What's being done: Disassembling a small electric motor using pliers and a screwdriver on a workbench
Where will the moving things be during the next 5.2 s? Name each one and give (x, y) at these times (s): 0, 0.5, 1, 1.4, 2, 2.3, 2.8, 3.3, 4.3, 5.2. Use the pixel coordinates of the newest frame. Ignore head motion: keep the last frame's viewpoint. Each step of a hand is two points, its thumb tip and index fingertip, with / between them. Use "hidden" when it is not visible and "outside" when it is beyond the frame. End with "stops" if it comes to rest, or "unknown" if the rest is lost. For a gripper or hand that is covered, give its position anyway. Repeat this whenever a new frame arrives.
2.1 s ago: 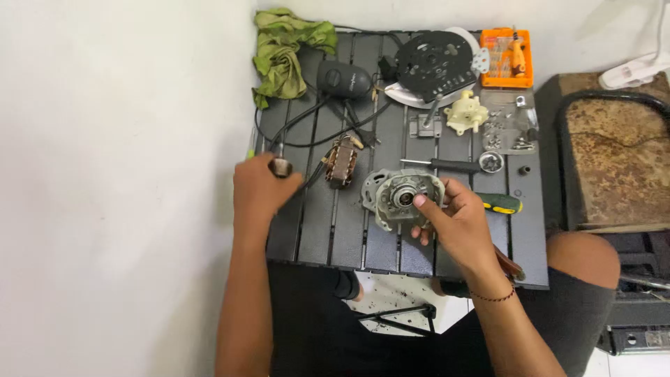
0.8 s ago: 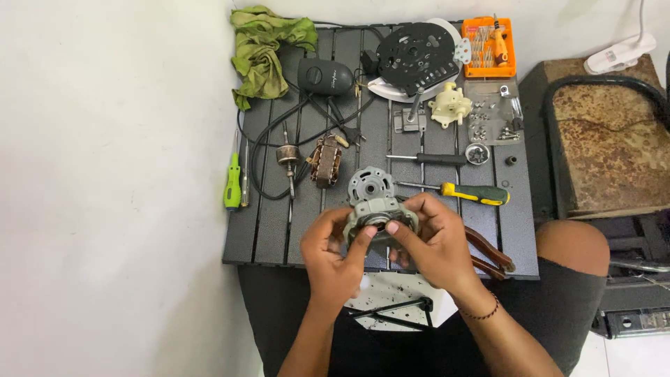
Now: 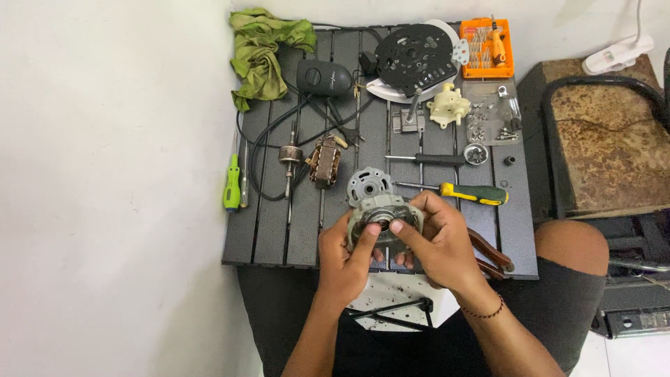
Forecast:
gray metal motor end housing: (385, 221) (383, 222) (386, 223) (386, 221) (383, 221) (381, 223) (381, 221) (382, 224) (383, 220) (336, 210)
metal bracket with rod: (408, 121) (408, 121) (408, 121) (408, 121) (408, 121) (408, 121) (408, 121) (408, 121) (408, 121) (393, 120)
left hand: (373, 224)/(377, 228) (376, 223)/(381, 242) (371, 226)/(377, 235) (370, 222)/(373, 239) (371, 224)/(373, 240) (370, 225)/(372, 242) (370, 224)/(371, 238) (370, 230)/(362, 208) (376, 221)/(375, 208) (331, 215)/(326, 206)
right hand: (393, 224)/(400, 218) (392, 221)/(394, 214) (393, 222)/(395, 211) (391, 224)/(389, 199) (382, 218)/(382, 200) (382, 220)/(381, 199) (384, 218)/(383, 195) (387, 222)/(389, 198) (385, 217)/(387, 196) (401, 108)/(400, 103)

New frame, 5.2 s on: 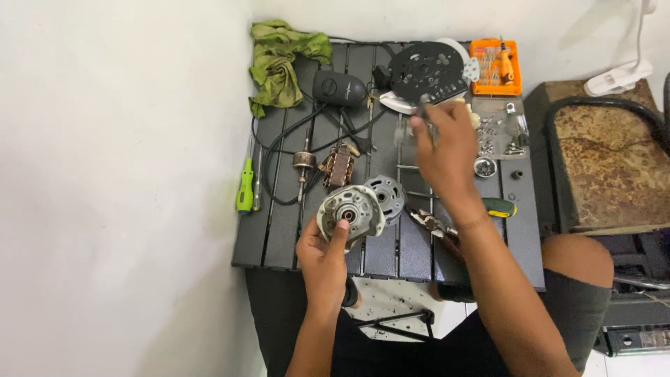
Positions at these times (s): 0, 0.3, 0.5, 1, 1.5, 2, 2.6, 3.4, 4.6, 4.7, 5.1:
gray metal motor end housing: (351, 215) (353, 214) (359, 216) (360, 213) (366, 219) (373, 223) (371, 227) (370, 232) (408, 235) stops
metal bracket with rod: (409, 130) (377, 230) (377, 231) (379, 229) (393, 232) (384, 229) (378, 233) (377, 233) hidden hidden hidden
left hand: (347, 220)/(342, 210) (344, 221)/(346, 215) (353, 226)/(352, 216) (354, 220)/(351, 209) (366, 223)/(367, 222) (371, 234)/(373, 227) (361, 244)/(369, 233) (374, 241)/(371, 241) (404, 236)/(413, 230) (402, 238)/(413, 229) (387, 232)/(384, 201)
right hand: (417, 119)/(417, 114) (392, 249)/(383, 228) (389, 247)/(381, 228) (388, 240)/(381, 233) (414, 226)/(424, 217) (393, 235)/(410, 225) (388, 244)/(403, 232) (383, 255)/(389, 248) (415, 233)/(407, 231) (412, 232)/(404, 228) (414, 233)/(405, 223)

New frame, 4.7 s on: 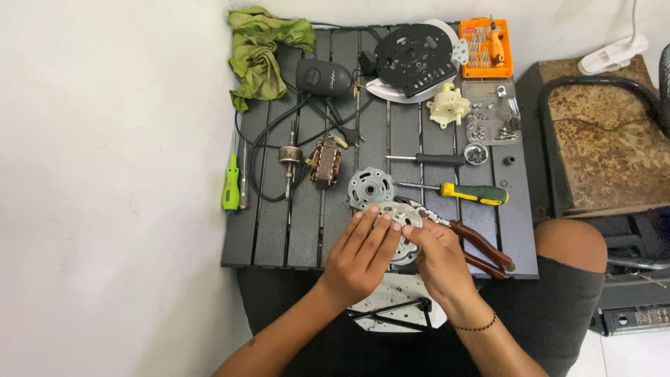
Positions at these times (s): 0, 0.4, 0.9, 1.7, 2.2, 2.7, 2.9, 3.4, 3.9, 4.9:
gray metal motor end housing: (397, 230) (393, 231) (405, 238) (400, 232) (410, 236) (404, 237) (402, 237) (404, 236) (399, 236) (393, 237)
left hand: (390, 235)/(401, 226) (374, 230)/(373, 196) (393, 235)/(405, 237) (382, 222)/(407, 229) (393, 226)/(396, 205) (432, 276)/(400, 208) (434, 261)/(412, 210) (428, 259)/(413, 207) (424, 260)/(407, 209) (417, 264)/(400, 209)
right hand: (403, 226)/(394, 223) (405, 228)/(394, 218) (416, 240)/(404, 226) (408, 232)/(401, 221) (416, 223)/(408, 217) (413, 224)/(406, 223) (402, 220)/(399, 224) (409, 221)/(402, 225) (429, 211)/(415, 215) (453, 201)/(453, 188)

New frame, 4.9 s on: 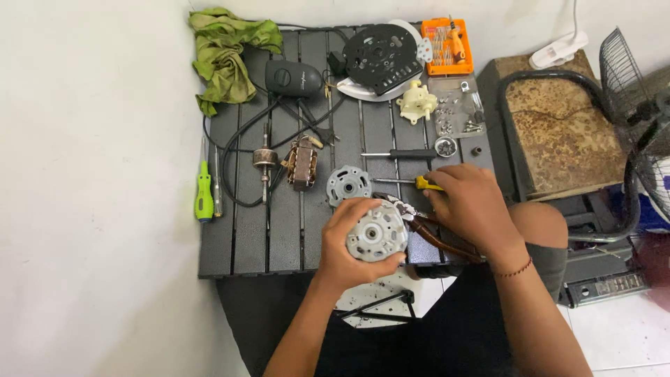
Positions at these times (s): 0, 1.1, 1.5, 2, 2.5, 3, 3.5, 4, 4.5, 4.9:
gray metal motor end housing: (375, 231) (381, 219) (379, 222) (381, 220) (380, 223) (384, 226) (385, 224) (386, 225) (380, 222) (377, 224)
yellow and dark green screwdriver: (428, 183) (428, 183) (428, 183) (428, 183) (431, 182) (492, 201) (483, 211) (458, 225) (461, 245) (481, 261)
left hand: (400, 256)/(380, 204) (404, 243)/(388, 188) (403, 246)/(387, 191) (407, 247)/(390, 193) (405, 249)/(391, 196) (405, 252)/(394, 199) (404, 251)/(395, 197) (406, 249)/(398, 198) (404, 245)/(391, 194) (401, 249)/(386, 196)
right hand: (429, 193)/(428, 180) (375, 243)/(369, 232) (393, 241)/(386, 227) (444, 173)/(443, 161) (429, 191)/(429, 177) (497, 224)/(478, 177) (485, 222)/(470, 199) (451, 239)/(469, 201) (455, 255)/(473, 243) (483, 280)/(518, 270)

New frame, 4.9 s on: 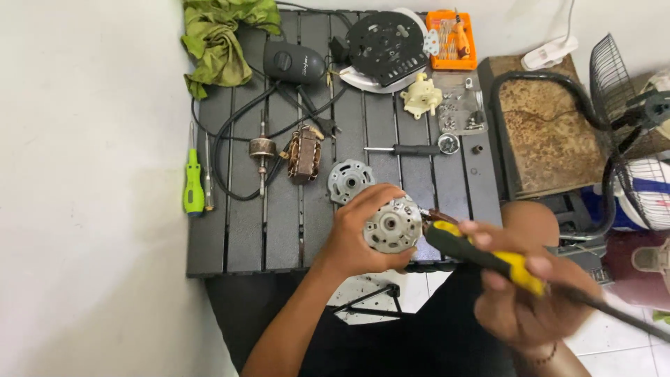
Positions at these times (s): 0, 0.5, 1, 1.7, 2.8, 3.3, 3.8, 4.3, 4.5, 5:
yellow and dark green screwdriver: (505, 265) (508, 267) (480, 258) (451, 244) (440, 221) (498, 223) (441, 237) (446, 240) (441, 231) (436, 181)
right hand: (502, 284)/(547, 276) (497, 273)/(542, 270) (471, 266)/(501, 256) (445, 253)/(463, 236) (416, 224)/(438, 210) (479, 230)/(515, 212) (432, 246)/(449, 226) (437, 250)/(453, 232) (435, 241)/(444, 216) (438, 190)/(437, 172)

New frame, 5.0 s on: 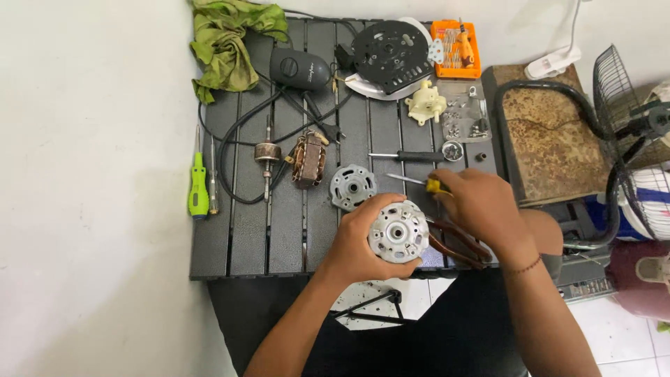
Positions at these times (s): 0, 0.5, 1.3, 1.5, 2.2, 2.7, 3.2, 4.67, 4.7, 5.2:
gray metal motor end housing: (398, 231) (401, 232) (398, 229) (399, 228) (398, 227) (396, 227) (396, 226) (364, 224) (364, 225) (370, 225)
yellow and dark green screwdriver: (437, 187) (434, 182) (481, 246) (484, 258) (464, 279) (466, 282) (468, 281) (429, 189) stops
black-handled screwdriver: (411, 156) (411, 156) (411, 156) (411, 156) (411, 156) (411, 156) (411, 156) (397, 153) (399, 153) (405, 235)
left hand: (417, 260)/(403, 199) (419, 258)/(406, 199) (417, 260)/(404, 199) (416, 258)/(404, 198) (418, 255)/(403, 197) (416, 252)/(400, 196) (415, 251)/(402, 197) (388, 248)/(364, 191) (388, 247)/(364, 191) (391, 252)/(371, 194)
right hand: (439, 196)/(437, 178) (429, 196)/(427, 170) (481, 261)/(460, 234) (485, 280)/(455, 247) (452, 297)/(435, 258) (455, 304)/(433, 256) (458, 307)/(433, 256) (402, 162)/(399, 149) (402, 162)/(398, 149) (418, 229)/(431, 256)

